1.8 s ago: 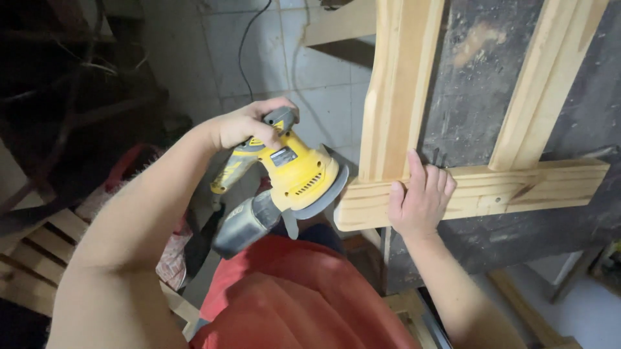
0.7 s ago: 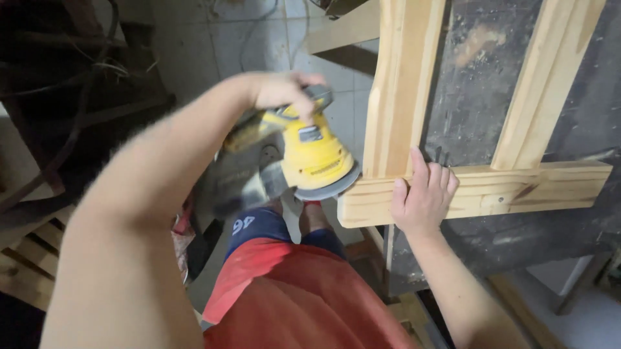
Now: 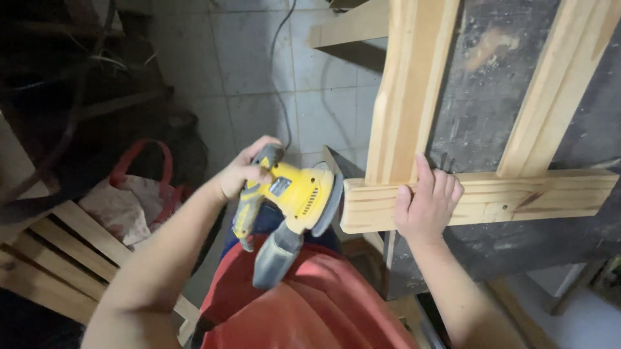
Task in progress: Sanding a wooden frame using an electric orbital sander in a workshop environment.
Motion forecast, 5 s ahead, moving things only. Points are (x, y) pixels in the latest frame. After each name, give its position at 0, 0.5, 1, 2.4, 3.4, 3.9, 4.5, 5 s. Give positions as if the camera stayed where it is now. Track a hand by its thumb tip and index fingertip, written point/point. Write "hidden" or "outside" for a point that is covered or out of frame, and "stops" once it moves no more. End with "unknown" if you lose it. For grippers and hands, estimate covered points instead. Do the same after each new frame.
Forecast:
yellow electric orbital sander: (289, 194) (301, 194) (301, 215) (311, 238) (314, 209) (194, 230) (156, 314) (80, 160)
left hand: (271, 179)/(284, 147) (281, 188)/(290, 157) (281, 213)/(283, 178) (299, 251)/(287, 200) (293, 207)/(300, 169) (178, 252)/(169, 231) outside/(104, 315) (65, 200)/outside
right hand: (402, 189)/(419, 155) (408, 186)/(424, 152) (407, 180)/(423, 148) (416, 179)/(428, 146) (424, 175)/(434, 145) (337, 208)/(339, 197) (341, 209)/(346, 185) (386, 221)/(386, 220)

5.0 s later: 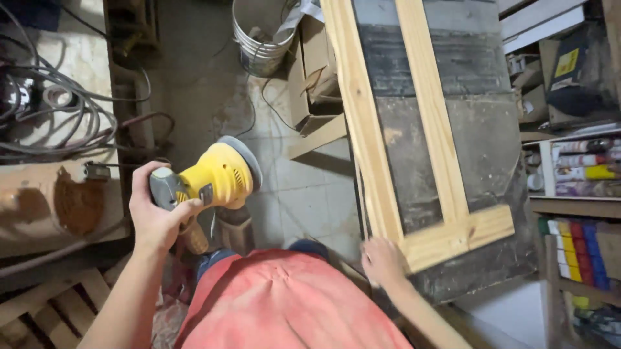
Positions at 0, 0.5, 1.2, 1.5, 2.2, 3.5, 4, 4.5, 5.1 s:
yellow electric orbital sander: (209, 184) (198, 100) (228, 46) (265, 36) (279, 47) (290, 9) (292, 11) outside (287, 13)
left hand: (197, 204)/(168, 171) (192, 112)/(148, 81) (234, 60)/(209, 33) (263, 52)/(245, 31) (267, 48)/(257, 37) (313, 27)/outside (317, 28)/outside (310, 11)/outside (298, 35)/(301, 1)
right hand: (365, 254)/(365, 255) (337, 159)/(345, 130) (311, 32)/(313, 22) (351, 15)/(341, 5) (339, 25)/(343, 20) (331, 20)/(340, 18) (332, 20)/(339, 18) (335, 21)/(339, 17) (336, 20)/(343, 20)

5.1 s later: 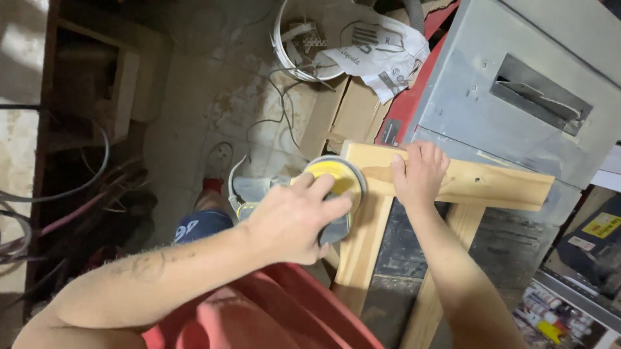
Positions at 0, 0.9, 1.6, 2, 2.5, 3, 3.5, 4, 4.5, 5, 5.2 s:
yellow electric orbital sander: (325, 194) (317, 186) (314, 151) (310, 169) (311, 171) (310, 169) (340, 162) (379, 174) (364, 129) (349, 101) (356, 104)
left hand: (322, 238)/(351, 191) (298, 221)/(313, 174) (298, 146)/(301, 110) (297, 146)/(310, 146) (300, 149)/(313, 148) (296, 156)/(303, 134) (325, 190)/(331, 138) (370, 203)/(384, 158) (356, 138)/(377, 91) (364, 76)/(360, 85) (374, 81)/(370, 89)
right hand: (394, 156)/(404, 151) (405, 157)/(409, 152) (406, 156)/(414, 152) (407, 160)/(412, 149) (408, 157)/(413, 146) (409, 154)/(414, 143) (407, 151)/(416, 139) (403, 147)/(417, 141) (401, 148)/(414, 146) (408, 153)/(417, 152) (410, 154)/(415, 153)

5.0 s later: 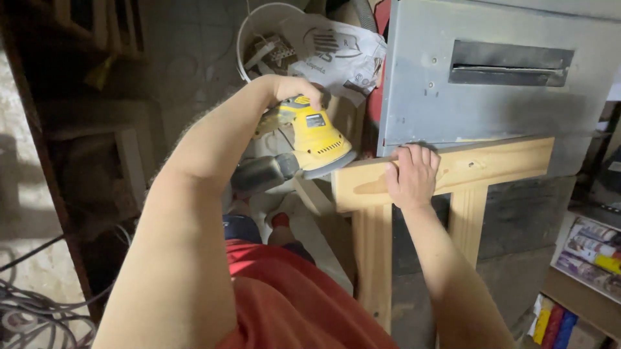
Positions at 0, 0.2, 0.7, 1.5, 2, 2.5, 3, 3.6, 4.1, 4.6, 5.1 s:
yellow electric orbital sander: (314, 136) (322, 134) (312, 141) (291, 162) (297, 146) (315, 139) (289, 175) (289, 211) (294, 215) stops
left hand: (319, 110)/(321, 115) (331, 110)/(332, 114) (314, 129)/(324, 104) (274, 150)/(280, 127) (288, 130)/(301, 107) (311, 124)/(327, 105) (271, 170)/(269, 141) (272, 213)/(272, 197) (269, 224)/(281, 217) stops

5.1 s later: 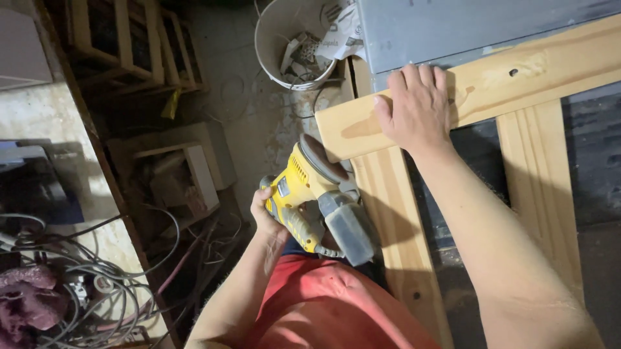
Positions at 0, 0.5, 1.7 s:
yellow electric orbital sander: (299, 184) (290, 170) (294, 150)
left hand: (270, 189)/(289, 182) (263, 170)/(278, 166) (267, 144)/(270, 124)

